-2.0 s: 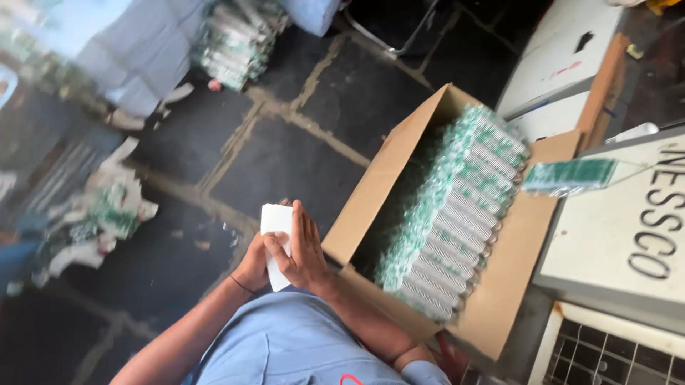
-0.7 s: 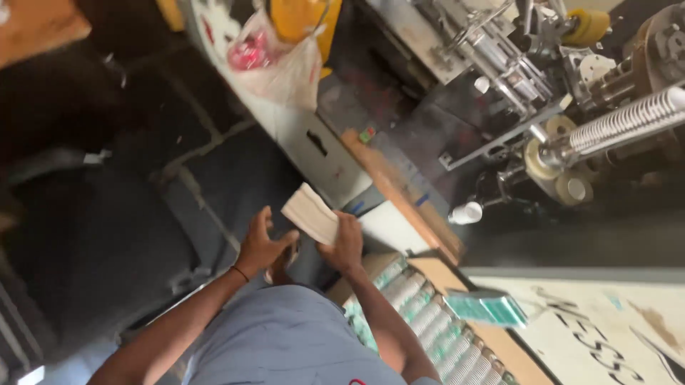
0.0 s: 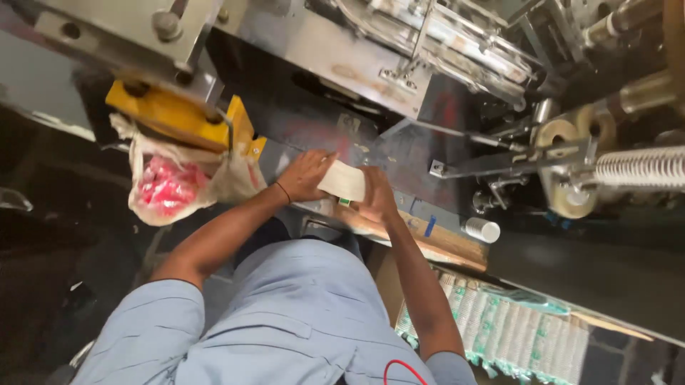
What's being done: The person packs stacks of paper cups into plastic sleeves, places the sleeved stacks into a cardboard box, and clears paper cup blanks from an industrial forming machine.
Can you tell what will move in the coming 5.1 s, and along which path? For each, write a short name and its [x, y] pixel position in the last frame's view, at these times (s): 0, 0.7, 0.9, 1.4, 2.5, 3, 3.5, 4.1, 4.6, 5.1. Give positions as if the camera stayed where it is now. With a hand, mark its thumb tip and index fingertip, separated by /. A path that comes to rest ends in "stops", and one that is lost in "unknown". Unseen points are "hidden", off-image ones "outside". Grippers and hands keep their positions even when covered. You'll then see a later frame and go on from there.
stack of curved white paper cup blanks: [342, 181] [331, 161] [334, 160] [328, 135] [329, 135] [333, 136] [328, 137] [328, 140] [326, 133] [326, 133]
left hand: [332, 200]/[336, 156] [317, 169]/[308, 134] [313, 171]/[316, 135] [310, 147]/[314, 129] [318, 176]/[321, 165] [320, 147]/[323, 129] [313, 176]/[319, 167] [316, 150]/[322, 132] [315, 151]/[321, 143] [297, 179]/[315, 162]
right hand: [352, 207]/[359, 173] [347, 179]/[360, 146] [352, 178]/[354, 143] [349, 151]/[346, 133] [337, 181]/[334, 166] [339, 150]/[343, 134] [341, 181]/[336, 163] [335, 148]/[339, 137] [339, 157]/[336, 148] [337, 189]/[329, 164]

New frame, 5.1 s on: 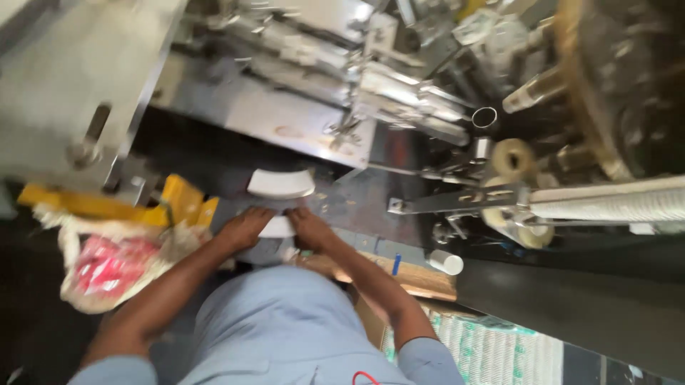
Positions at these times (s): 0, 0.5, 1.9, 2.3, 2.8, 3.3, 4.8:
left hand: [257, 230]/[273, 211] [274, 196]/[275, 176] [270, 201]/[272, 179] [275, 198]/[279, 179] [267, 237]/[274, 225] [273, 222]/[284, 193] [268, 234]/[274, 216]
right hand: [300, 235]/[289, 211] [293, 195]/[295, 183] [292, 202]/[294, 186] [292, 198]/[293, 174] [292, 244]/[285, 215] [290, 215]/[288, 198] [295, 239]/[289, 213]

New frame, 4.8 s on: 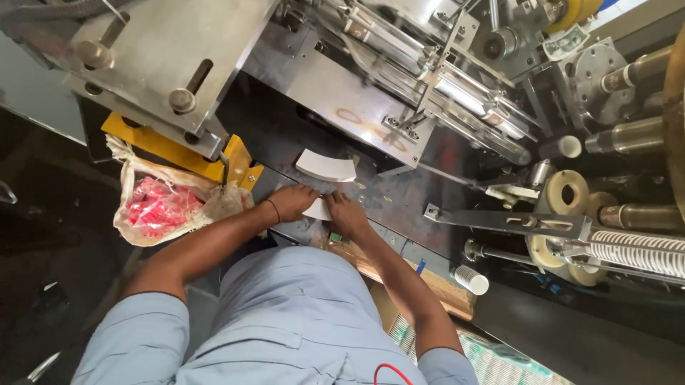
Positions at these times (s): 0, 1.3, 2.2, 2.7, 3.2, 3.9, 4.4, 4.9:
long stack of nested paper cups: [640, 253] [640, 253] [640, 253] outside outside [424, 284] [388, 250] [382, 250]
left hand: [303, 214]/[313, 198] [315, 188]/[321, 180] [310, 234]/[321, 191] [353, 280]/[362, 258] [366, 271]/[374, 260] [386, 278]/[399, 252] [384, 266]/[391, 239] [419, 286]/[429, 264]
right hand: [328, 225]/[327, 198] [336, 198]/[334, 185] [503, 251]/[542, 242] [604, 243]/[648, 230] outside [477, 312]/[493, 305] [431, 268]/[432, 259] [419, 277]/[425, 273]

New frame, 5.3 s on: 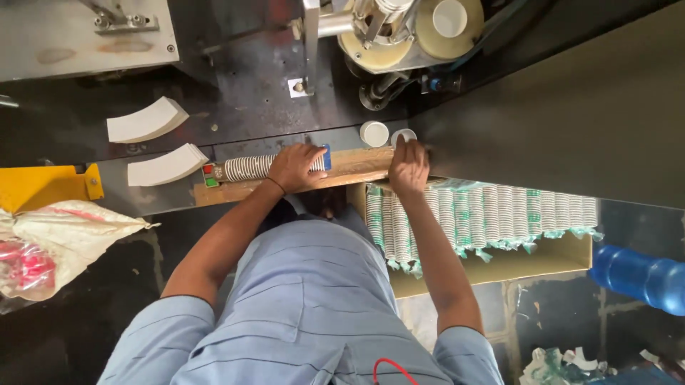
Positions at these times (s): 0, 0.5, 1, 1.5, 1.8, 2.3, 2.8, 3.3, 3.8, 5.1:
long stack of nested paper cups: [274, 166] [272, 165] [272, 164] [264, 163] [264, 163] [264, 163] [264, 163] [264, 163] [264, 163] [289, 140]
clear plastic sleeve with green print: hidden hidden hidden [451, 203] [479, 205] [393, 237] [321, 204] [289, 203] [282, 194] [284, 158]
left hand: [325, 177]/[324, 149] [323, 177]/[322, 147] [299, 182]/[300, 158] [422, 226]/[424, 224] [469, 203]/[468, 199] [409, 248]/[426, 221] [313, 195]/[318, 194] [272, 171]/[275, 170] [271, 182]/[270, 179] [279, 118]/[282, 116]
right hand: [399, 150]/[402, 136] [349, 169]/[351, 161] [410, 185]/[423, 180] [441, 210]/[446, 222] [508, 251]/[508, 243] [386, 242]/[384, 235] [334, 204]/[333, 202] [301, 198]/[298, 197] [284, 191]/[281, 181] [306, 128]/[300, 132]

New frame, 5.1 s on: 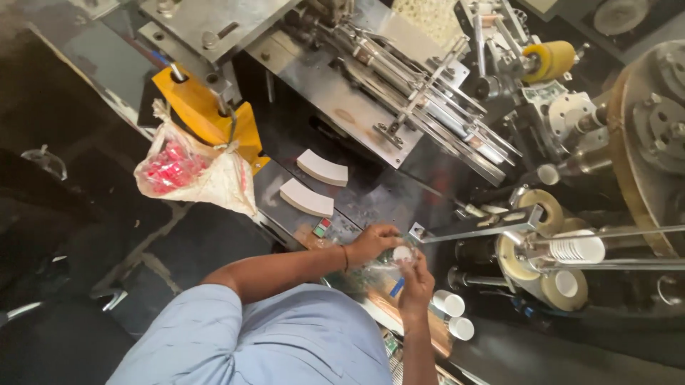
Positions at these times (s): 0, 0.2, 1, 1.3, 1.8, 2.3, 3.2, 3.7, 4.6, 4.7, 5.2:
long stack of nested paper cups: [394, 260] [384, 259] [423, 310] [356, 287] [314, 318] [306, 359] [360, 355] outside hidden hidden hidden
clear plastic sleeve with green print: [380, 267] [375, 267] [423, 310] [356, 286] [315, 319] [307, 360] [361, 357] outside hidden hidden hidden
left hand: [401, 242]/[402, 242] [385, 241]/[386, 242] [373, 311]/[395, 286] [344, 303]/[359, 286] [308, 319]/[314, 317] [351, 291]/[360, 297] [340, 293]/[342, 296] [371, 346]/[375, 346] [309, 188]/[309, 186] [314, 166]/[316, 165] [312, 174]/[318, 160]
right hand: [418, 265]/[407, 263] [403, 264]/[402, 261] [486, 309]/[489, 308] [368, 301]/[369, 295] [315, 336]/[323, 338] [359, 316]/[348, 302] [356, 320]/[364, 324] outside [345, 218]/[348, 214] [336, 184]/[340, 181] [329, 179]/[339, 159]

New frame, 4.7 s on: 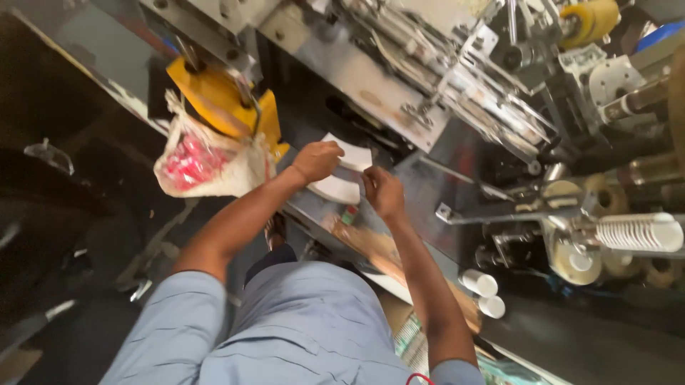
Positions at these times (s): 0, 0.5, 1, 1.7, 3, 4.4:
left hand: [339, 161]/[340, 159] [334, 167]/[340, 151] [330, 176]/[333, 171] [318, 203]/[334, 177] [320, 202]/[330, 184] [336, 161]/[347, 144]
right hand: [365, 179]/[368, 176] [353, 171]/[362, 150] [353, 190]/[354, 177] [333, 204]/[341, 181] [336, 206]/[344, 182] [351, 168]/[356, 145]

